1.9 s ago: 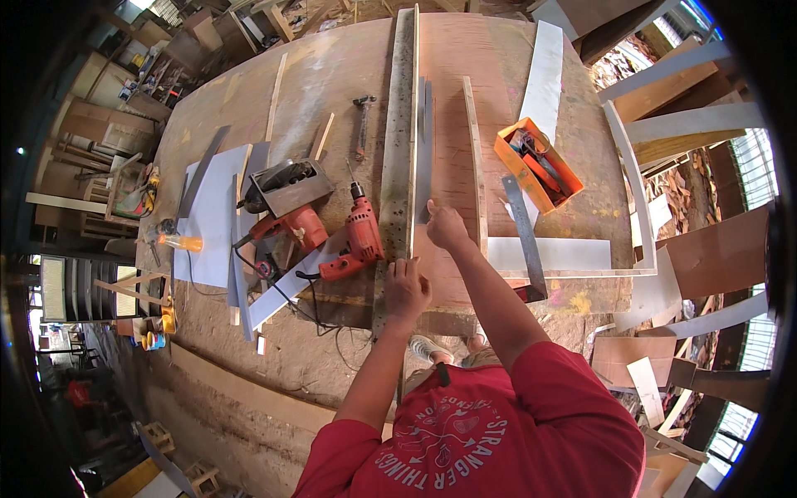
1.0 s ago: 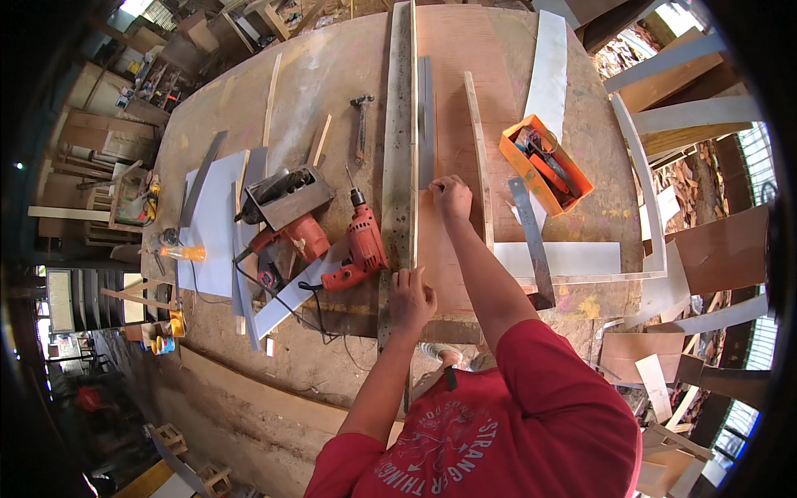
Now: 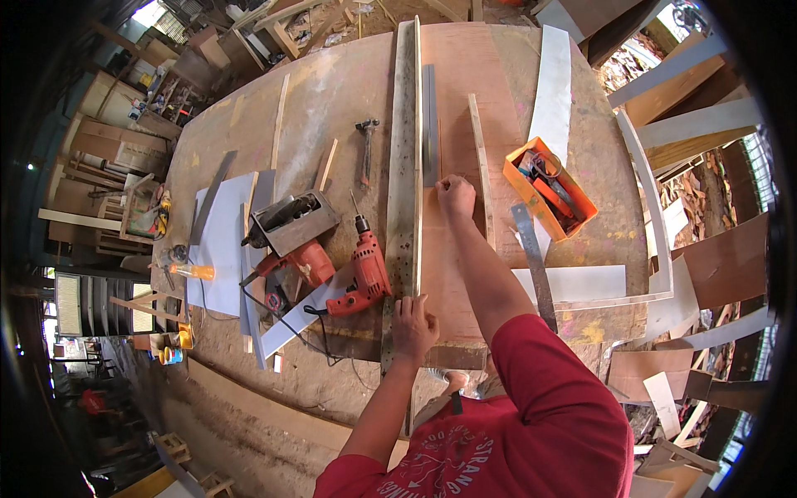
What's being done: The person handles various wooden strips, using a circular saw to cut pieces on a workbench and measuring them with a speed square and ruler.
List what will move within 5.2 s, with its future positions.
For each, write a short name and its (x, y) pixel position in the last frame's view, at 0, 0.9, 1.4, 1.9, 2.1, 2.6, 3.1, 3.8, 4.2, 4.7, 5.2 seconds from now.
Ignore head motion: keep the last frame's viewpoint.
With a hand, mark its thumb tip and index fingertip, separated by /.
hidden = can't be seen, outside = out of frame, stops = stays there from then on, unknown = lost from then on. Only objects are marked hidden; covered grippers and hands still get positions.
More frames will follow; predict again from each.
left hand: (427, 315)/(424, 297) (426, 316)/(424, 298) (433, 310)/(426, 292) (372, 406)/(373, 404) (373, 434)/(372, 431) (387, 416)/(386, 414) (394, 418)/(392, 415) (412, 412)/(409, 409) (384, 426)/(383, 421) (380, 425)/(378, 421) (469, 415)/(467, 409)
right hand: (439, 184)/(444, 184) (446, 163)/(452, 169) (431, 350)/(439, 353) (372, 457)/(375, 454) (396, 419)/(400, 416) (426, 346)/(426, 341) (422, 351)/(426, 346) (402, 358)/(402, 346) (412, 408)/(415, 396) (428, 439)/(433, 426) (527, 408)/(532, 397)

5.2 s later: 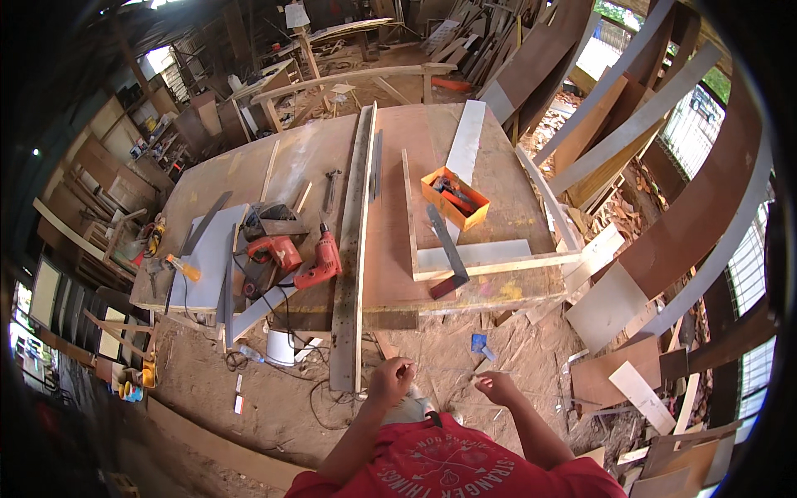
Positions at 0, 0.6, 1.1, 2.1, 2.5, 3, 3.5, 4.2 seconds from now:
gray laminate strip: (375, 162) (375, 162) (375, 162) (383, 148) (390, 142) (392, 141) (383, 116) (273, 262)
gray laminate strip: (379, 169) (379, 169) (379, 169) (385, 155) (393, 149) stops
left hand: (411, 368)/(408, 364) (361, 258)/(356, 254) (356, 272)/(352, 268) (356, 279)/(353, 279) (355, 275)/(353, 277) (355, 279)/(352, 278) (359, 274)/(355, 272) (333, 282)/(331, 277)
right hand: (476, 385)/(479, 378) (509, 217)/(509, 210) (388, 167)/(380, 166) (379, 143)/(382, 132) (385, 151)/(384, 140) (390, 147)/(390, 149) (391, 126)/(388, 129) (352, 284)/(354, 287)

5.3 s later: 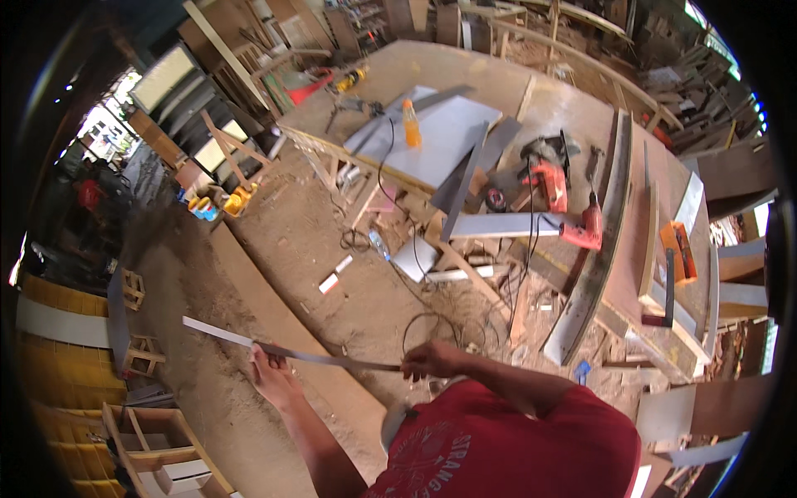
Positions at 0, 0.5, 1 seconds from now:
gray laminate strip: (293, 355) (416, 277) (529, 340)
left hand: (253, 349)/(256, 347) (381, 263)/(381, 266) (466, 336)/(467, 331)
right hand: (405, 367)/(405, 369) (420, 310)/(422, 312) (524, 340)/(519, 337)

